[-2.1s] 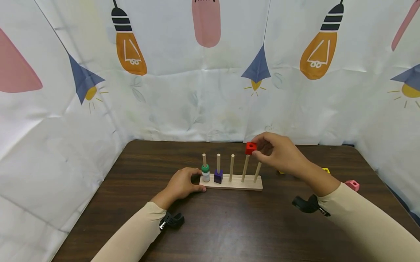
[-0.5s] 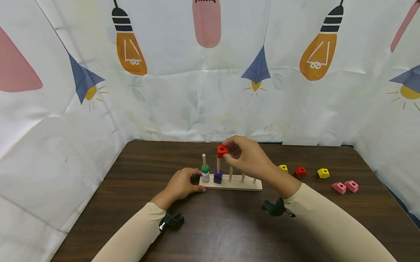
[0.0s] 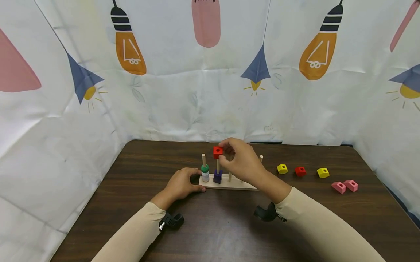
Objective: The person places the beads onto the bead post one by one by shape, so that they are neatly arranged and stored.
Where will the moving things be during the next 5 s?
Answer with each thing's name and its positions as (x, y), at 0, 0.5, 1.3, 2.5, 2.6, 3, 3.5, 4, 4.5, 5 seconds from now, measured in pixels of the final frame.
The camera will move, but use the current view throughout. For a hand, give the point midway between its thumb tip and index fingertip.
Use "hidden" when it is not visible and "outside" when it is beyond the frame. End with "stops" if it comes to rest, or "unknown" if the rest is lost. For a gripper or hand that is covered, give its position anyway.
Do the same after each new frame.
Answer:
red square bead: (218, 152) (218, 156) (218, 163) (218, 171) stops
right hand: (213, 153) (213, 157) (215, 163) (215, 170) (216, 171) (225, 179) (250, 183) (274, 171) stops

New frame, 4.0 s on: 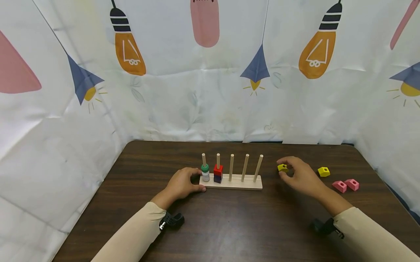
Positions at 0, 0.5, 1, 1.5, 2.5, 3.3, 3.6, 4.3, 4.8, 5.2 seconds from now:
yellow triangular bead: (282, 168) (282, 168) (280, 169) (277, 159) (268, 147) (249, 149) (241, 149) (232, 155) (231, 157) (231, 160)
right hand: (275, 170) (278, 168) (277, 169) (273, 161) (264, 148) (245, 149) (237, 151) (226, 155) (225, 158) (226, 161)

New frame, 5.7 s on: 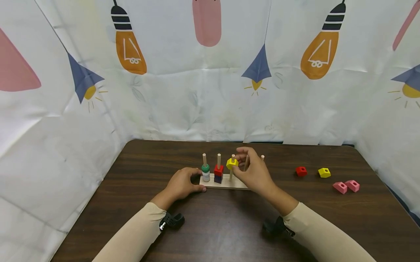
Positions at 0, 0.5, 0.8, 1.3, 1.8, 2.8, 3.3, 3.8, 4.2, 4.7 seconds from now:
yellow triangular bead: (232, 164) (231, 170) (231, 175) stops
red triangular bead: (301, 171) (301, 171) (301, 171) (301, 171) (301, 171) (301, 171) (301, 171) (300, 171) (299, 170) (294, 164)
right hand: (229, 160) (228, 169) (228, 173) (228, 175) (230, 174) (271, 180) (297, 169) (296, 173) (295, 172) (289, 166)

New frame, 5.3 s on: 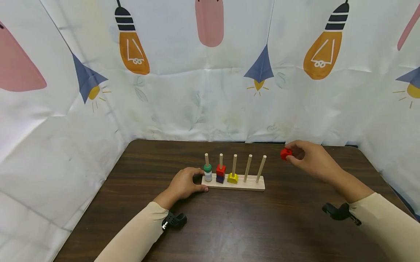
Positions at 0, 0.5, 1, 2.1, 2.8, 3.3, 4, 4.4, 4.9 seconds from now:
red triangular bead: (285, 154) (277, 147) (266, 145) (243, 148) (235, 152) (235, 156) (234, 163) (234, 170) (233, 173)
right hand: (282, 155) (274, 148) (263, 146) (238, 150) (230, 153) (229, 158) (230, 160) (233, 162) (232, 168)

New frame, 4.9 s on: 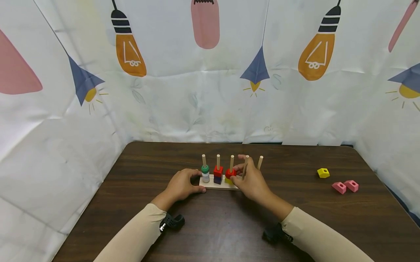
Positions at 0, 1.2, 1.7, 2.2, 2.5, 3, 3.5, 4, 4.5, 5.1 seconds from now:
yellow triangular bead: (323, 173) (323, 173) (323, 173) (323, 173) (321, 170) (320, 171) (314, 171) (300, 166) (289, 155) (276, 146)
right hand: (229, 168) (271, 179) (307, 166) (315, 168) (318, 170) (316, 173) (311, 173) (297, 167) (288, 157) (274, 149)

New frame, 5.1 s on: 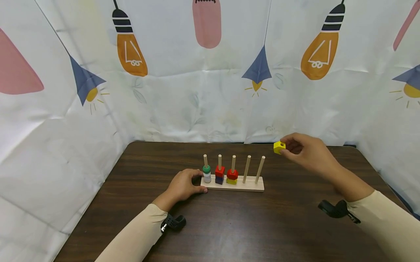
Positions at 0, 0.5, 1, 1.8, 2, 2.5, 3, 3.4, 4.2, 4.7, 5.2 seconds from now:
yellow triangular bead: (279, 147) (265, 146) (253, 148) (239, 150) (236, 152) (234, 155) (233, 160) (233, 162) (232, 169) stops
right hand: (276, 150) (262, 148) (250, 150) (235, 152) (232, 153) (229, 158) (228, 163) (228, 164) (233, 162) (235, 168) (252, 184)

